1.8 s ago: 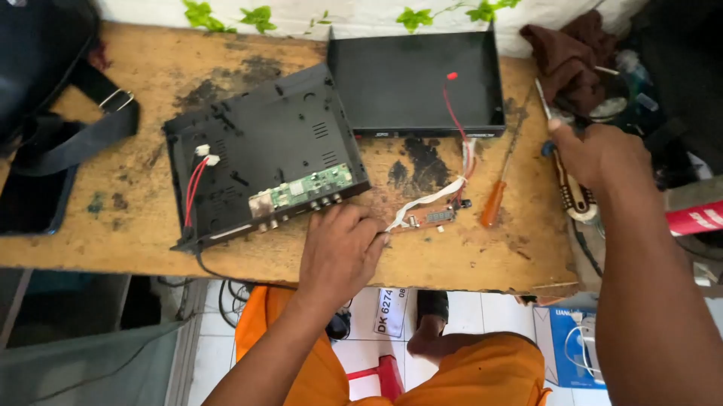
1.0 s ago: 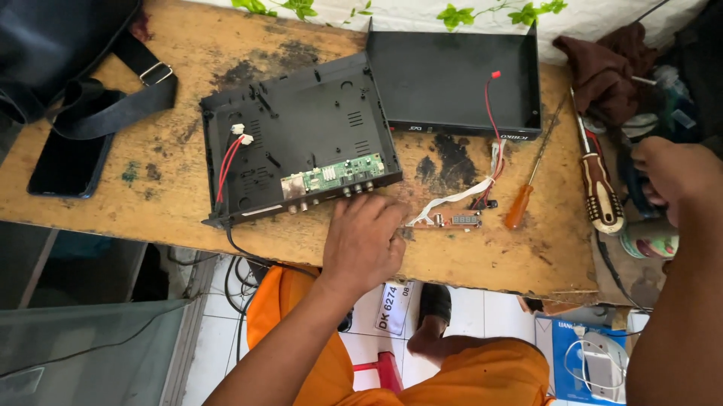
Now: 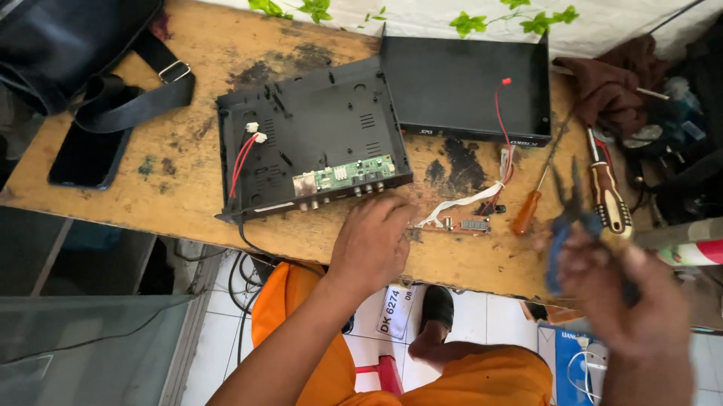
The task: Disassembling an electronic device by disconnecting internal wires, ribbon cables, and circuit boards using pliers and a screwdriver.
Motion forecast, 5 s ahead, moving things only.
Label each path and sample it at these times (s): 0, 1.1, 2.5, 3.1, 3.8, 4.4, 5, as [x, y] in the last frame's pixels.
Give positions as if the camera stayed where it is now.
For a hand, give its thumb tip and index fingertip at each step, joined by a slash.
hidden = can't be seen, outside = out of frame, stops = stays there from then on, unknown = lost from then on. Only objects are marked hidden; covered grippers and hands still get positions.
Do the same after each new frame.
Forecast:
blue-handled needle-nose pliers: [576, 220] [483, 263] [466, 251] [486, 248] stops
narrow circuit board with ribbon cable and wires: [442, 224] [445, 224] [427, 234] [443, 226] stops
left hand: [400, 236]/[415, 210] [400, 236]/[410, 215] [397, 232]/[410, 223] [427, 212]/[408, 182] [427, 212]/[426, 201] [427, 211]/[427, 197] [428, 211]/[430, 195]
right hand: [620, 255]/[583, 235] [530, 286]/[465, 272] [502, 278]/[500, 270] [513, 283]/[508, 266] [512, 277]/[520, 276] [512, 278]/[513, 269] [512, 276]/[513, 267]

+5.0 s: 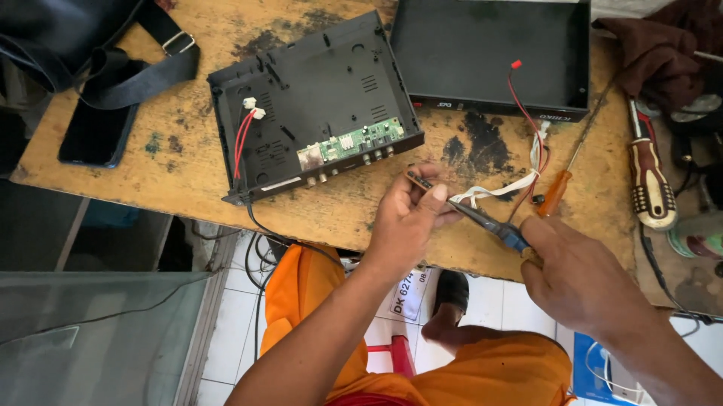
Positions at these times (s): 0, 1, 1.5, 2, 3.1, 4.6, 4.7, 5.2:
blue-handled needle-nose pliers: [506, 233] [512, 234] [530, 234] [539, 224] [551, 221] [537, 225] [537, 222] [528, 226]
narrow circuit board with ribbon cable and wires: [454, 204] [455, 207] [451, 200] [454, 200] [452, 201] [474, 187] stops
left hand: [442, 192]/[445, 175] [444, 183]/[439, 172] [433, 173]/[432, 159] [430, 173]/[428, 154] [431, 171]/[450, 166] [480, 202]/[465, 147] [485, 208]/[465, 149] [480, 210]/[468, 171]
right hand: [533, 263]/[534, 254] [527, 258]/[518, 251] [557, 264]/[535, 245] [578, 259]/[562, 232] [583, 258]/[575, 240] [560, 248]/[534, 244] [559, 247]/[533, 244] [559, 253]/[546, 252]

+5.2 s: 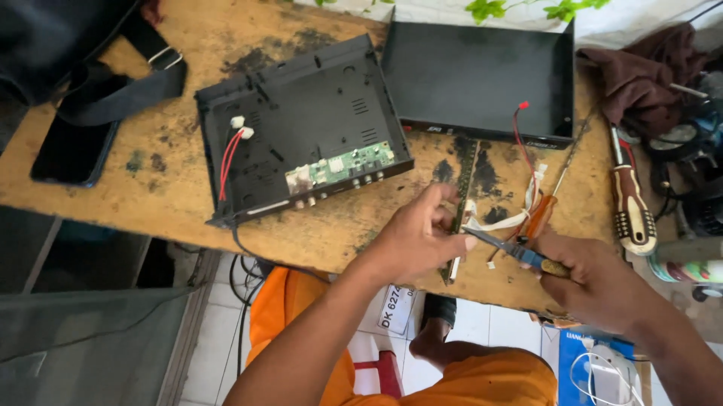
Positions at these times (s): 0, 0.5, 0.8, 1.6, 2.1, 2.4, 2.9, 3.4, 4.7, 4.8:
blue-handled needle-nose pliers: [517, 251] [517, 252] [518, 253] [518, 251] [523, 229] [522, 230] [521, 239] [542, 260] [543, 245] [544, 244]
narrow circuit board with ribbon cable and wires: [463, 211] [472, 201] [477, 200] [490, 204] [492, 211] [481, 204] [456, 194] [456, 188] [436, 223] [411, 215]
left hand: [471, 241]/[459, 199] [473, 235]/[459, 197] [471, 236]/[458, 196] [474, 239]/[455, 196] [478, 244]/[466, 197] [478, 235]/[461, 190] [467, 197]/[458, 213] [468, 187]/[463, 195] [452, 210]/[454, 230] [443, 231]/[447, 244]
right hand: [548, 280]/[535, 279] [550, 277]/[527, 268] [550, 275]/[533, 274] [554, 291]/[529, 265] [552, 273]/[538, 248] [546, 267]/[534, 244] [518, 266]/[524, 263] [544, 290]/[565, 281] [541, 275]/[566, 254] [541, 274]/[565, 252]

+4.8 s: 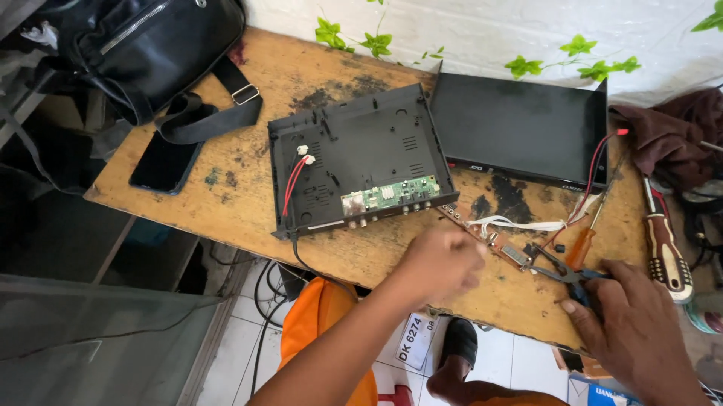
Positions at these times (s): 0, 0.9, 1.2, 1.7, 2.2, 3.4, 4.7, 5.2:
black device chassis with green circuit board: [358, 160] [356, 156] [356, 157] [380, 155] [401, 163] [405, 172] [394, 162] [385, 153]
left hand: [482, 254]/[485, 266] [290, 180]/[267, 172] [289, 187]/[281, 169] [287, 183]/[263, 149] [305, 189]/[283, 155] [327, 206]/[306, 170] [313, 197]/[308, 169] [311, 191]/[306, 161]
right hand: [571, 307]/[595, 288] [466, 204]/[466, 193] [451, 193]/[448, 182] [443, 243]/[458, 209] [456, 238]/[478, 205] [463, 234]/[488, 204] [452, 240]/[455, 229] [457, 242]/[455, 226]

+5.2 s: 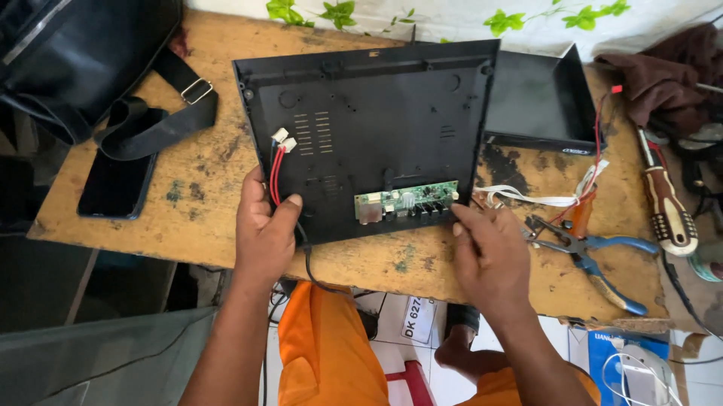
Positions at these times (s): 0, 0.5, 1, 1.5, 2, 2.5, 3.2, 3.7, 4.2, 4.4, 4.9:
black device chassis with green circuit board: [367, 140] [368, 140] [372, 140] [375, 138] [376, 139] [375, 137] [374, 150] [370, 163] [364, 163] stops
left hand: [291, 197]/[280, 164] [292, 195]/[280, 158] [291, 196]/[282, 159] [290, 196]/[281, 160] [288, 196]/[279, 159] [288, 194]/[281, 156] [293, 191]/[295, 150] [289, 198]/[292, 153] [276, 188]/[276, 158] [274, 187]/[275, 177] [274, 180]/[265, 191]
right hand: [459, 230]/[455, 213] [449, 231]/[438, 204] [445, 214]/[436, 195] [433, 196]/[425, 183] [418, 200]/[408, 186] [413, 206]/[407, 190] [393, 253]/[391, 205] [412, 252]/[412, 218] [458, 223]/[478, 175] [474, 211]/[478, 190] [487, 211]/[483, 181]

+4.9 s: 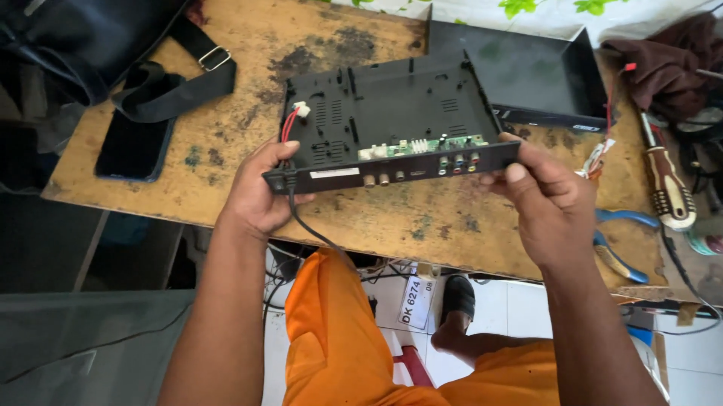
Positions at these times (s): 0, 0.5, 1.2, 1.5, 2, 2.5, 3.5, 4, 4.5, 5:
black device chassis with green circuit board: [386, 122] [385, 127] [384, 128] [385, 128] [392, 111] [401, 121] [416, 138] [412, 127] [413, 120] [408, 117]
left hand: [295, 145]/[286, 155] [298, 147]/[297, 154] [299, 144]/[308, 147] [303, 146]/[307, 139] [324, 176]/[311, 133] [327, 174]/[321, 141] [330, 179]/[330, 154] [326, 171]/[327, 139] [330, 169]/[326, 135] [330, 168]/[324, 133]
right hand: [509, 171]/[506, 144] [492, 171]/[492, 165] [480, 177]/[495, 144] [474, 176]/[493, 160] [474, 198]/[494, 160] [474, 192]/[483, 170] [461, 199]/[470, 187] [463, 197]/[473, 185] [436, 186]/[446, 167] [430, 186]/[444, 164]

